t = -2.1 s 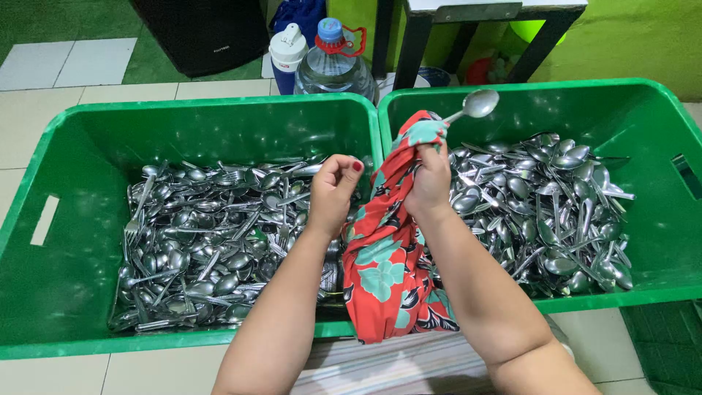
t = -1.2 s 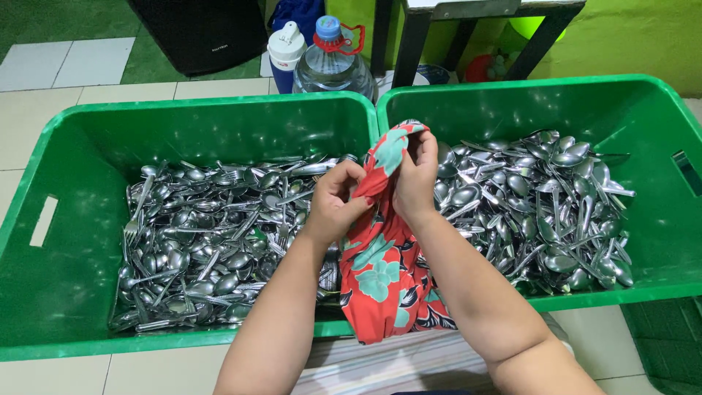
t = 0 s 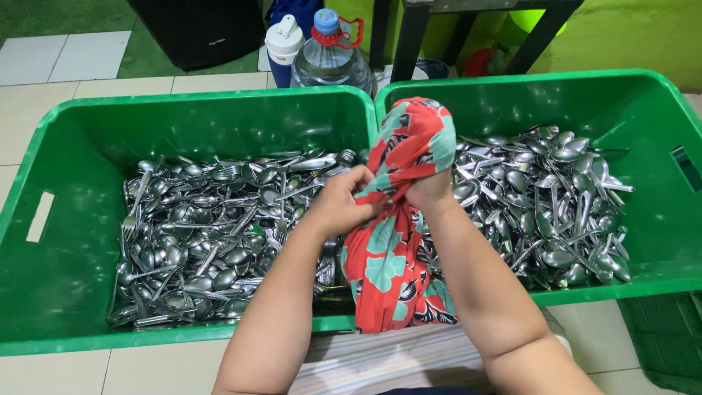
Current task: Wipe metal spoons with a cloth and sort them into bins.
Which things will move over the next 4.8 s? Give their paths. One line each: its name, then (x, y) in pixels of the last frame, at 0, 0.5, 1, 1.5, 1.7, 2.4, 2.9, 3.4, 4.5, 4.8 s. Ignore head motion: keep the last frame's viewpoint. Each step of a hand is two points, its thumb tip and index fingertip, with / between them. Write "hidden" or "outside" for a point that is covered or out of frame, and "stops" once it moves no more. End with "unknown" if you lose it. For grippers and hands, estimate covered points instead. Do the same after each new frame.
red floral cloth: (397, 219) (403, 204) (394, 230) (386, 224) (386, 227) (379, 222) (378, 221) (389, 224) (392, 227) (394, 227)
left hand: (386, 210)/(377, 191) (308, 144)/(303, 146) (223, 119)/(214, 117) (259, 208)/(259, 203) (277, 222)/(281, 214) (280, 226)/(282, 202) (279, 239)/(286, 209) (279, 272)/(296, 258) (301, 245)/(303, 232) (282, 245)/(289, 244)
right hand: (424, 124)/(407, 133) (448, 122)/(409, 106) (427, 132)/(394, 132) (424, 132)/(399, 145) (421, 134)/(397, 148) (408, 125)/(386, 142) (400, 127)/(384, 147) (413, 131)/(398, 147) (413, 135)/(402, 152) (426, 131)/(389, 136)

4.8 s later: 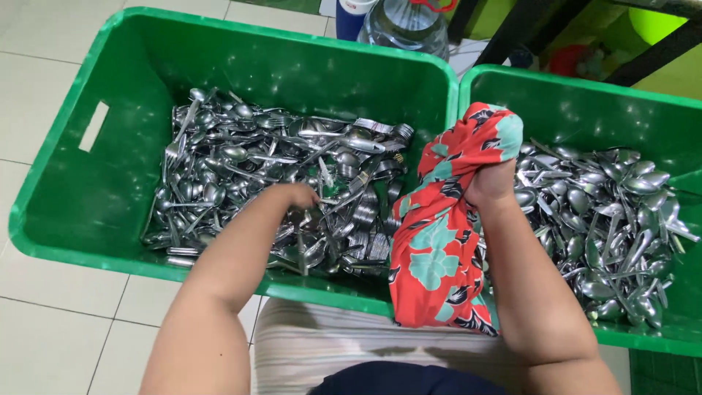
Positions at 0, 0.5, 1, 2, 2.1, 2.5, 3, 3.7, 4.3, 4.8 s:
left hand: (309, 205)/(315, 206) (345, 168)/(349, 166) (351, 167)/(351, 159) (351, 131)/(355, 128) (352, 137)/(355, 134) (343, 115)/(352, 107) (284, 161)/(288, 143) (268, 169)/(263, 171) (276, 175)/(271, 175) (273, 182)/(269, 183)
right hand: (510, 123)/(467, 120) (496, 125)/(478, 139) (490, 118)/(469, 132) (496, 109)/(471, 120) (497, 111)/(469, 121) (496, 120)/(469, 130) (498, 121)/(468, 131) (490, 120)/(470, 135) (495, 116)/(472, 131) (495, 116)/(475, 130)

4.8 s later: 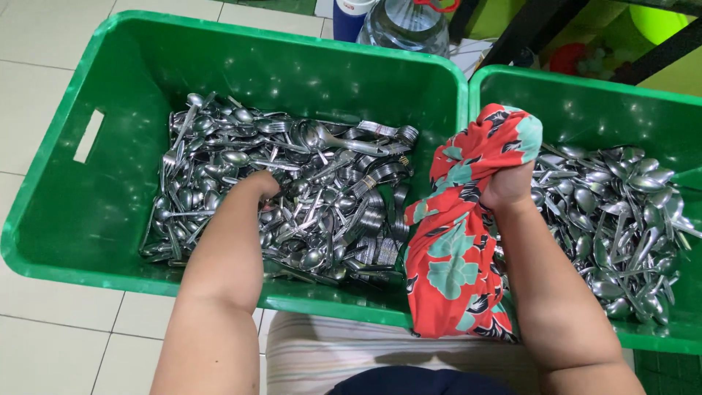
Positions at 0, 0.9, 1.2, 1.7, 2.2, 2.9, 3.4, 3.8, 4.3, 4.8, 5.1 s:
left hand: (272, 188)/(267, 189) (300, 184)/(297, 172) (303, 197)/(303, 185) (292, 167)/(289, 163) (287, 135)/(288, 132) (312, 169)/(298, 173) (323, 170)/(311, 166) (327, 147)/(318, 131) (283, 114)/(290, 109) (231, 157)/(218, 165) (242, 154)/(237, 161)
right hand: (510, 122)/(489, 136) (514, 118)/(480, 130) (516, 119)/(483, 129) (514, 119)/(484, 130) (511, 121)/(484, 137) (505, 119)/(482, 136) (507, 120)/(482, 132) (502, 121)/(480, 133) (519, 124)/(476, 120) (503, 113)/(476, 125) (518, 124)/(482, 122)

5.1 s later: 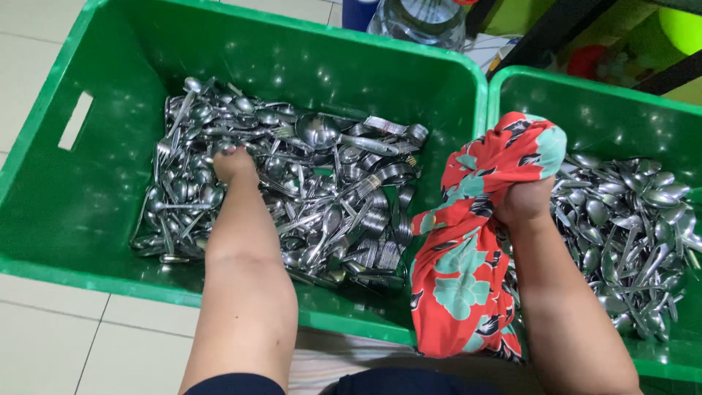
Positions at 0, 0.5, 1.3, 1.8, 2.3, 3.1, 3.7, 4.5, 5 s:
red floral cloth: (472, 233) (471, 229) (478, 229) (474, 235) (467, 238) (457, 244) (469, 248) (451, 260) (458, 254)
bunch of metal spoons: (244, 157) (270, 134) (296, 145) (274, 134) (295, 131) (393, 149) (405, 157) (429, 162) (452, 150)
left hand: (246, 147)/(240, 153) (243, 104)/(244, 105) (297, 151)/(290, 155) (276, 130)/(269, 130) (268, 97)/(264, 89) (384, 133)/(396, 137) (383, 129)/(397, 106) (419, 148)/(419, 114) (432, 158)/(430, 173)
right hand: (544, 137)/(505, 132) (543, 132)/(504, 132) (544, 124)/(508, 127) (536, 130)/(506, 140) (537, 138)/(506, 143) (518, 150)/(493, 125) (497, 161)/(494, 150) (430, 182)/(436, 160) (481, 161)/(495, 138)

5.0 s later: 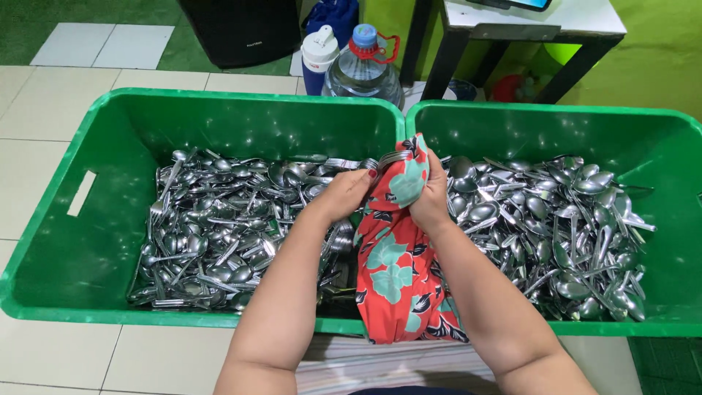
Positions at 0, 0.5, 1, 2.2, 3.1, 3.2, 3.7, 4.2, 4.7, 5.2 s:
red floral cloth: (397, 247) (397, 241) (400, 234) (412, 232) (408, 231) (408, 231) (407, 236) (403, 242) (399, 243) (398, 245)
bunch of metal spoons: (382, 163) (393, 159) (395, 157) (384, 139) (397, 149) (402, 154) (398, 145) (387, 149) (356, 160) (372, 162)
metal spoon: hidden hidden hidden hidden hidden hidden hidden hidden (391, 165) (407, 154)
left hand: (372, 174)/(377, 188) (374, 175)/(373, 197) (379, 188)/(376, 183) (371, 169)/(376, 175) (379, 178)/(380, 183) (386, 184)/(383, 186) (384, 178)/(379, 182) (374, 185)/(372, 190) (369, 196)/(366, 201) (381, 197)/(377, 208)
right hand: (398, 166)/(404, 146) (412, 154)/(418, 140) (429, 161)/(444, 136) (481, 143)/(444, 137) (439, 158)/(439, 152) (434, 158)/(439, 152) (424, 150)/(438, 144) (418, 162)/(428, 148) (398, 168)/(413, 152) (412, 160)/(413, 154)

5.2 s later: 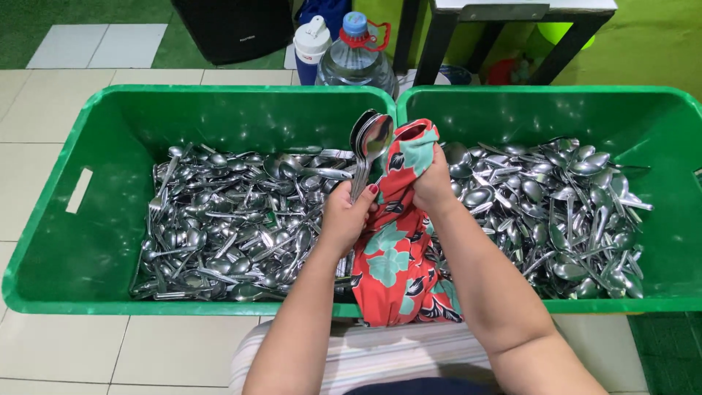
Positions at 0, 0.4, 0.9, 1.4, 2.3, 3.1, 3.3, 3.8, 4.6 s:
bunch of metal spoons: (366, 151) (375, 144) (374, 146) (366, 144) (360, 141) (349, 140) (344, 137) (342, 138) (334, 130)
metal spoon: (401, 143) (411, 141) (413, 147) (406, 163) (399, 151) (411, 141) (410, 140) (415, 139) (437, 100)
left hand: (377, 186)/(373, 196) (379, 179)/(373, 187) (382, 181)/(376, 189) (374, 180)/(369, 190) (374, 176)/(370, 188) (359, 177)/(358, 180) (370, 175)/(357, 182) (371, 173)/(355, 184) (343, 165)/(347, 175)
right hand: (407, 149)/(408, 142) (410, 149)/(407, 150) (410, 149)/(417, 135) (421, 143)/(428, 143) (415, 146)/(413, 148) (416, 136)/(406, 145) (422, 132)/(410, 142) (428, 129)/(412, 138) (388, 157)/(387, 151)

